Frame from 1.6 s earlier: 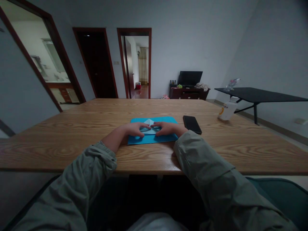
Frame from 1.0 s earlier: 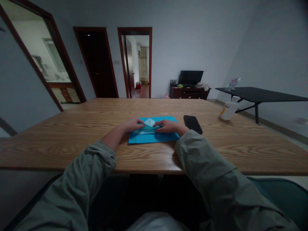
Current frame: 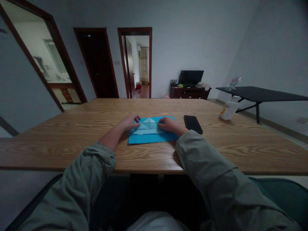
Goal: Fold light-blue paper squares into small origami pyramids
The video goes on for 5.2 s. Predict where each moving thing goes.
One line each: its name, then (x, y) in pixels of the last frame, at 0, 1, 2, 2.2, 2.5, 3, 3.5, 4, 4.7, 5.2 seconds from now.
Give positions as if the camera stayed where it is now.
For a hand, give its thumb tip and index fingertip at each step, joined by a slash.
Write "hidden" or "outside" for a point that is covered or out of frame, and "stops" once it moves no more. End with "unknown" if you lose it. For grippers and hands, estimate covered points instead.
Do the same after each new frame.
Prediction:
light-blue origami paper: (150, 126) (149, 127) (149, 127) (149, 127) (150, 127) (151, 128) (151, 127) (152, 116) (150, 113) (153, 119)
left hand: (140, 125)/(140, 121) (140, 128)/(140, 126) (138, 131)/(139, 127) (139, 130)/(140, 126) (139, 130)/(140, 126) (138, 130)/(137, 128) (139, 133)/(138, 127) (140, 114)/(136, 113) (147, 113)/(149, 112) (145, 122)/(145, 117)
right hand: (159, 124)/(159, 125) (160, 127)/(159, 124) (162, 124)/(162, 123) (162, 124)/(161, 123) (161, 125)/(161, 124) (162, 128)/(162, 126) (161, 130)/(163, 128) (159, 117)/(162, 120) (157, 113)/(156, 109) (162, 116)/(163, 118)

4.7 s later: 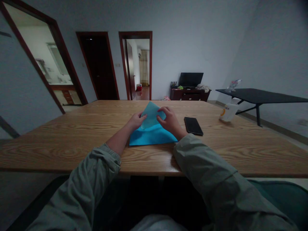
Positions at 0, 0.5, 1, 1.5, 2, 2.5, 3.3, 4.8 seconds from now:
light-blue origami paper: (151, 116) (154, 122) (154, 127) stops
left hand: (149, 115)/(150, 114) (146, 124)/(146, 120) (142, 128)/(143, 125) (139, 133)/(139, 129) (140, 133)/(140, 130) (139, 133)/(140, 132) (139, 132)/(143, 125) (138, 135)/(141, 129)
right hand: (158, 116)/(157, 111) (163, 118)/(164, 121) (164, 125)/(165, 125) (165, 128)/(165, 127) (165, 128)/(165, 127) (165, 128)/(165, 127) (165, 127)/(165, 127) (169, 131)/(167, 130)

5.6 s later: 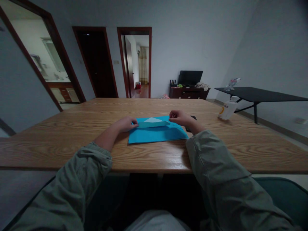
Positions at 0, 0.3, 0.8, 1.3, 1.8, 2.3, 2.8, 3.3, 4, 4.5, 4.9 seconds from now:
light-blue origami paper: (153, 123) (152, 123) (153, 123) (152, 124) (150, 124) (149, 123) (148, 125) (150, 113) (154, 107) stops
left hand: (138, 126)/(137, 127) (138, 125)/(137, 127) (139, 125)/(140, 122) (140, 126)/(142, 125) (150, 130)/(147, 121) (149, 128)/(145, 122) (148, 129)/(148, 122) (151, 114)/(144, 100) (155, 115)/(154, 106) (153, 116)/(153, 106) (149, 113)/(149, 106)
right hand: (170, 120)/(169, 119) (168, 124)/(167, 124) (167, 124)/(166, 123) (165, 124)/(162, 122) (151, 129)/(152, 121) (152, 129)/(152, 118) (151, 130)/(149, 120) (155, 119)/(150, 114) (153, 112)/(148, 108) (154, 113)/(148, 109) (153, 114)/(150, 110)

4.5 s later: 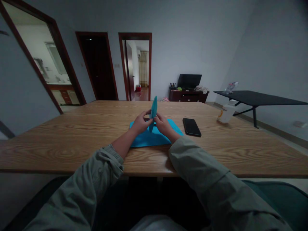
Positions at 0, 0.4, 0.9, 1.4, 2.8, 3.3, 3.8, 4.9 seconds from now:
light-blue origami paper: (154, 112) (153, 111) (151, 118) (150, 129) (150, 130) (150, 131) (148, 134) (149, 135)
left hand: (153, 120)/(153, 111) (149, 118)/(149, 110) (143, 116)/(146, 112) (141, 130)/(147, 127) (146, 127)/(148, 124) (148, 128)/(147, 127) (149, 129)/(146, 125) (150, 130)/(147, 128)
right hand: (154, 117)/(148, 114) (153, 118)/(150, 115) (158, 117)/(156, 113) (159, 131)/(153, 125) (154, 125)/(157, 132) (153, 130)/(151, 127) (151, 131)/(150, 127) (149, 136)/(151, 127)

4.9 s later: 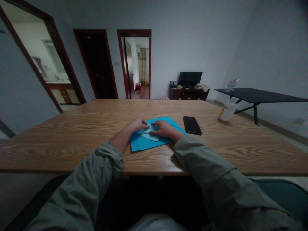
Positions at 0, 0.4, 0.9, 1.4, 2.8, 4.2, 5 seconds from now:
light-blue origami paper: (150, 133) (149, 132) (150, 127) (148, 111) (147, 115) (153, 114) (153, 118)
left hand: (150, 128)/(148, 126) (151, 126)/(148, 122) (152, 122)/(151, 120) (145, 106)/(143, 106) (150, 114)/(149, 114) (155, 117)/(154, 111) (150, 117)/(151, 110)
right hand: (150, 134)/(151, 125) (150, 133)/(151, 125) (151, 126)/(152, 116) (155, 116)/(155, 113) (153, 122)/(150, 112) (153, 120)/(152, 110) (160, 117)/(154, 110)

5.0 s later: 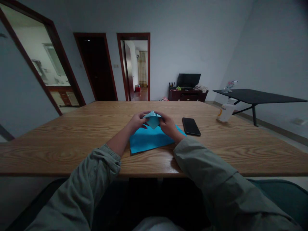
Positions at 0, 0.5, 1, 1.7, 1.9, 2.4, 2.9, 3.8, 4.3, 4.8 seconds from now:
light-blue origami paper: (153, 120) (152, 121) (152, 123) (153, 124) (153, 124) (152, 124) (153, 125) (152, 127) (151, 130) (152, 129)
right hand: (160, 119)/(154, 112) (160, 121)/(153, 114) (156, 123)/(153, 120) (155, 128)/(154, 126) (156, 128)/(154, 126) (156, 130)/(154, 128) (156, 130)/(154, 129) (155, 124)/(154, 121) (159, 125)/(157, 124) (162, 125)/(159, 124)

